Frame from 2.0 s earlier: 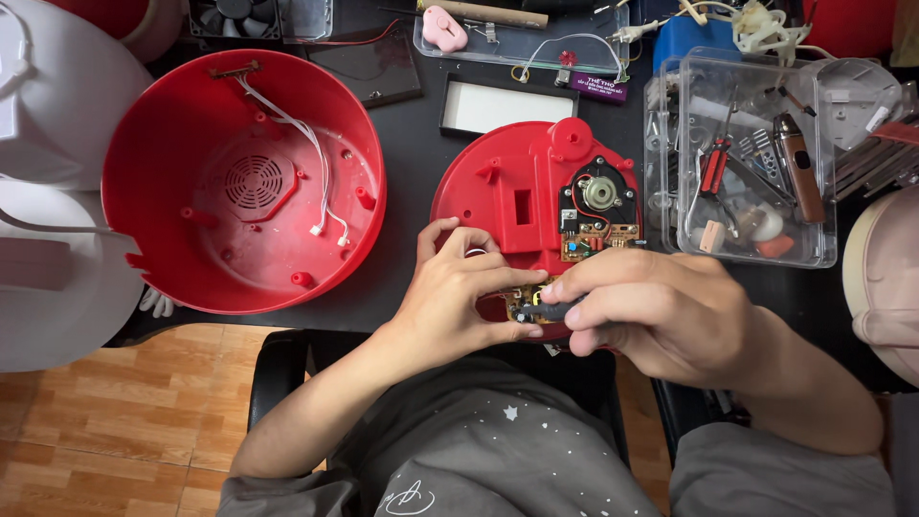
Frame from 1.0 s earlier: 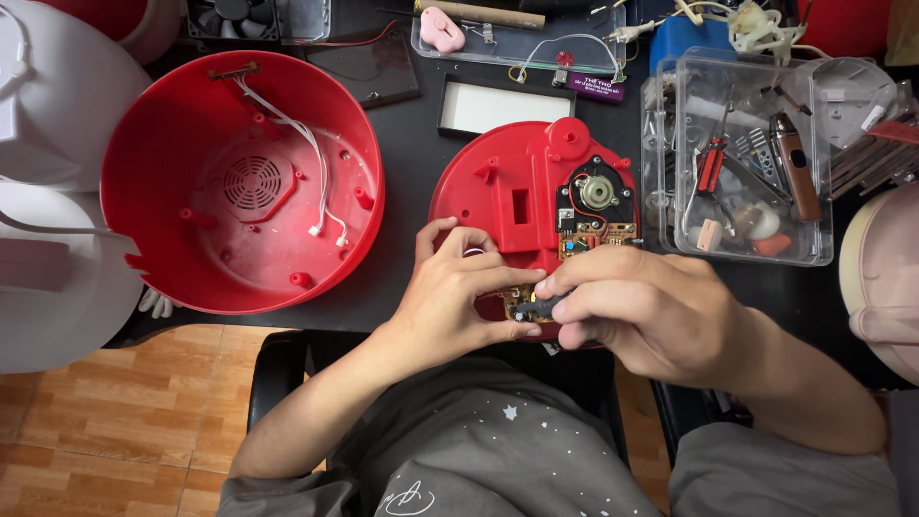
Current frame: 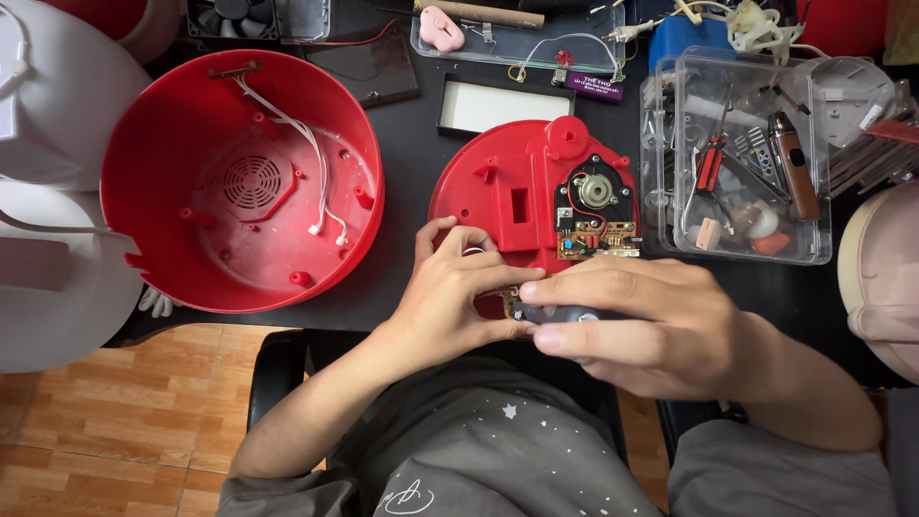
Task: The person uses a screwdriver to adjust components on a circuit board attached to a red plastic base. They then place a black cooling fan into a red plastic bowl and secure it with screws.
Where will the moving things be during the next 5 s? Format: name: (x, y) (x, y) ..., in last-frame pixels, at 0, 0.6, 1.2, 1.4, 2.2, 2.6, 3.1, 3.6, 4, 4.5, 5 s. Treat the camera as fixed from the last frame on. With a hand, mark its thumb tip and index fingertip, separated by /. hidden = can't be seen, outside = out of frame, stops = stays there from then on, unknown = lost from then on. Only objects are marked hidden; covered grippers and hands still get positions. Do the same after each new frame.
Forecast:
dark-handled screwdriver: (553, 313) (555, 311) (554, 318) (547, 322) (573, 348) (573, 358) (577, 336) (578, 344) stops
right hand: (579, 359)/(546, 334) (566, 366)/(556, 323) (562, 364)/(572, 333) (588, 359)/(563, 339) (606, 403)/(618, 383) (581, 408)/(607, 402) (584, 375)/(619, 360) (615, 392)/(615, 375) (616, 404)/(607, 377) (610, 409)/(597, 384) (594, 399)/(590, 367)

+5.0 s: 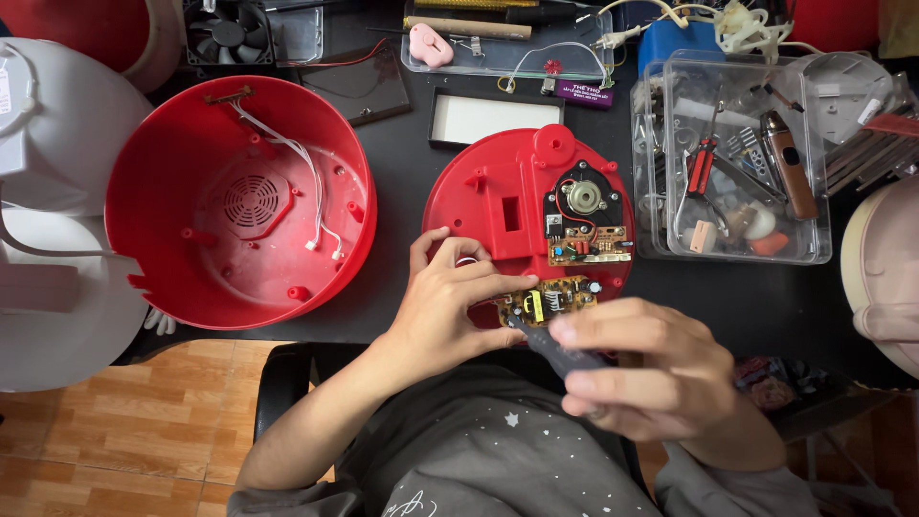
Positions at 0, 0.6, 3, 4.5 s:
dark-handled screwdriver: (560, 355) (565, 352) (815, 313) (631, 340)
red plastic bowl: (240, 201) (240, 201) (240, 201) (286, 218)
left hand: (530, 341)/(533, 280) (532, 342)/(534, 280) (370, 383)/(355, 343) (396, 315)/(415, 285)
right hand: (577, 408)/(572, 376) (577, 391)/(580, 381) (911, 398)/(856, 309) (583, 331)/(617, 289)

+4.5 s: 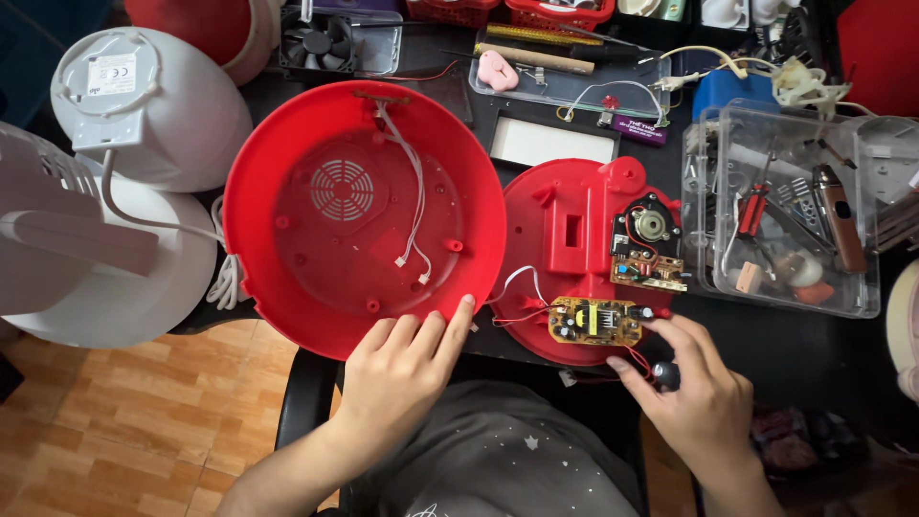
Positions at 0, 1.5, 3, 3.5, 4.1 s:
dark-handled screwdriver: (665, 375) (641, 370) (652, 367) (651, 363) (772, 400)
red plastic base with circuit boards: (580, 260) (590, 262) (586, 269) (590, 262) (693, 240)
left hand: (445, 321)/(466, 295) (444, 326)/(471, 302) (416, 322)/(454, 291) (428, 308)/(442, 282) (442, 316)/(451, 286)
right hand: (616, 360)/(655, 323) (604, 345)/(614, 308) (667, 347)/(626, 310) (666, 342)/(628, 308) (759, 342)/(747, 322)

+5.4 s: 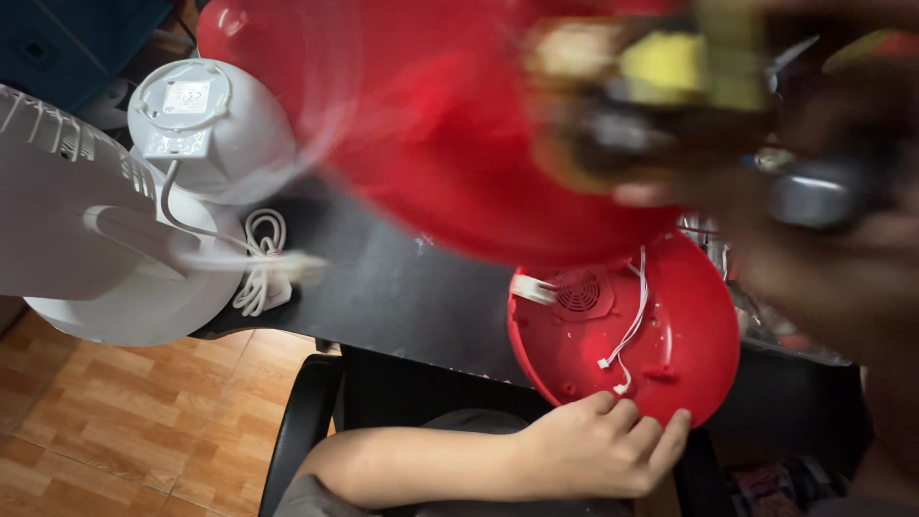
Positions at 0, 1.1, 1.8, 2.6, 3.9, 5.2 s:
dark-handled screwdriver: (816, 194) (471, 236) (457, 67) (447, 45) (663, 274) (743, 275)
red plastic base with circuit boards: (503, 93) (355, 240) (356, 232) stops
red plastic bowl: (625, 323) (623, 321) (628, 315) (621, 320) (551, 293) (551, 293)
black cooling fan: (362, 88) (362, 88) (355, 86) (384, 27) (553, 257) (540, 259)
left hand: (648, 426)/(680, 414) (654, 434)/(681, 412) (618, 434)/(616, 455) (664, 448)/(679, 404) (541, 338)/(541, 309) (527, 297)/(527, 240)
right hand: (756, 235)/(805, 156) (381, 299)/(377, 263) (388, 126)/(386, 98) (426, 49)/(431, 35) (607, 268)/(600, 264) (696, 265)/(690, 251)

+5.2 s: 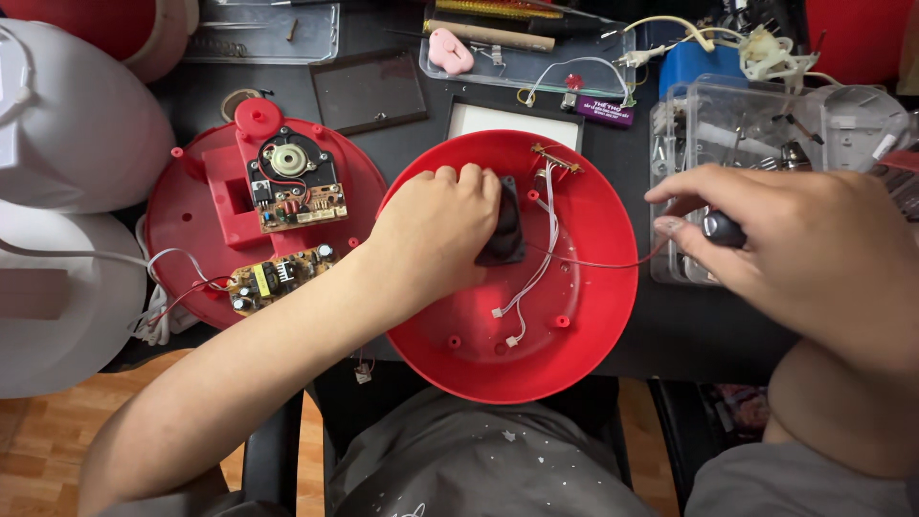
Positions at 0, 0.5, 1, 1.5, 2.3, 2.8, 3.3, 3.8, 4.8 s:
dark-handled screwdriver: (728, 227) (679, 214) (591, 202) (604, 208) (607, 211) (611, 224) stops
red plastic bowl: (507, 267) (507, 267) (507, 267) (507, 267) (507, 267) (527, 296) (533, 306) stops
black cooling fan: (494, 223) (493, 226) (495, 222) (500, 225) (486, 219) (496, 243) (501, 254) stops
left hand: (484, 267)/(476, 203) (477, 270)/(476, 196) (484, 267)/(476, 202) (487, 274)/(482, 198) (458, 228)/(459, 192) (462, 269)/(458, 241) (466, 282)/(450, 266) (464, 280)/(452, 264) (463, 285)/(462, 232)
right hand: (671, 219)/(663, 201) (633, 213)/(623, 198) (546, 198)/(537, 186) (538, 247)/(527, 226) (529, 256)/(537, 237) (546, 279)/(541, 242) (553, 285)/(543, 243) stops

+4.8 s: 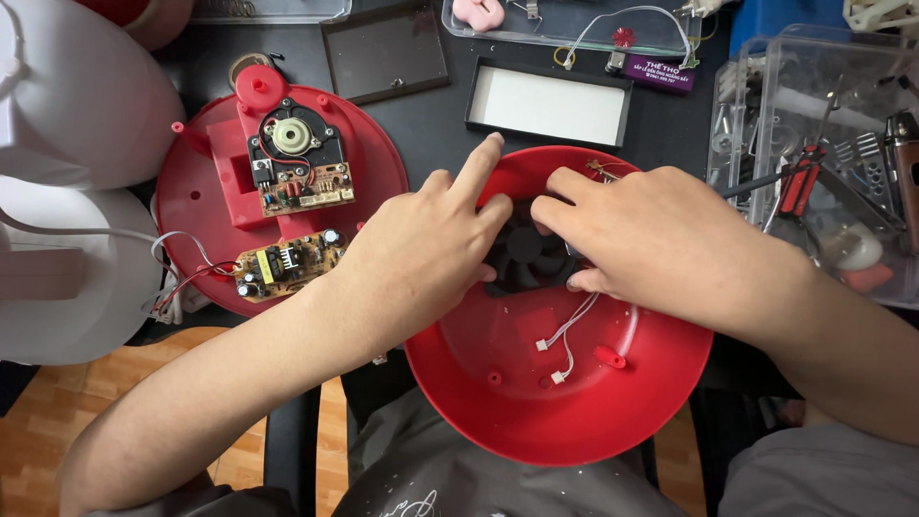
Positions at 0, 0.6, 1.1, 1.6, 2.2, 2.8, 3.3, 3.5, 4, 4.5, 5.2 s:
dark-handled screwdriver: (661, 218) (657, 216) (709, 215) (650, 248) (690, 260) (692, 263) (694, 273) (662, 287) (662, 218) (655, 241) (676, 252)
black cooling fan: (524, 246) (525, 245) (528, 248) (528, 248) (528, 248) (528, 248) (528, 248) (528, 248) (522, 249) (573, 240) (581, 253)
small metal screw: (398, 83) (398, 83) (398, 83) (398, 83) (404, 83) hidden hidden hidden hidden (519, 335) (545, 334)
left hand: (482, 276)/(482, 219) (482, 278)/(486, 214) (497, 268)/(505, 158) outside (379, 77)/(403, 79) (389, 65)/(402, 68) (499, 330)/(515, 333) (494, 372)/(505, 385) (465, 322)/(470, 335) (491, 331)/(490, 337) (517, 336)/(485, 352)
right hand: (585, 284)/(571, 229) (583, 286)/(570, 225) (592, 305)/(594, 221) (609, 296)/(620, 221) (636, 291)/(642, 202) (641, 293)/(646, 205) (638, 297)/(652, 215) (617, 312)/(629, 256) (562, 304)/(540, 227) (613, 306)/(595, 215) (625, 328)/(613, 219)

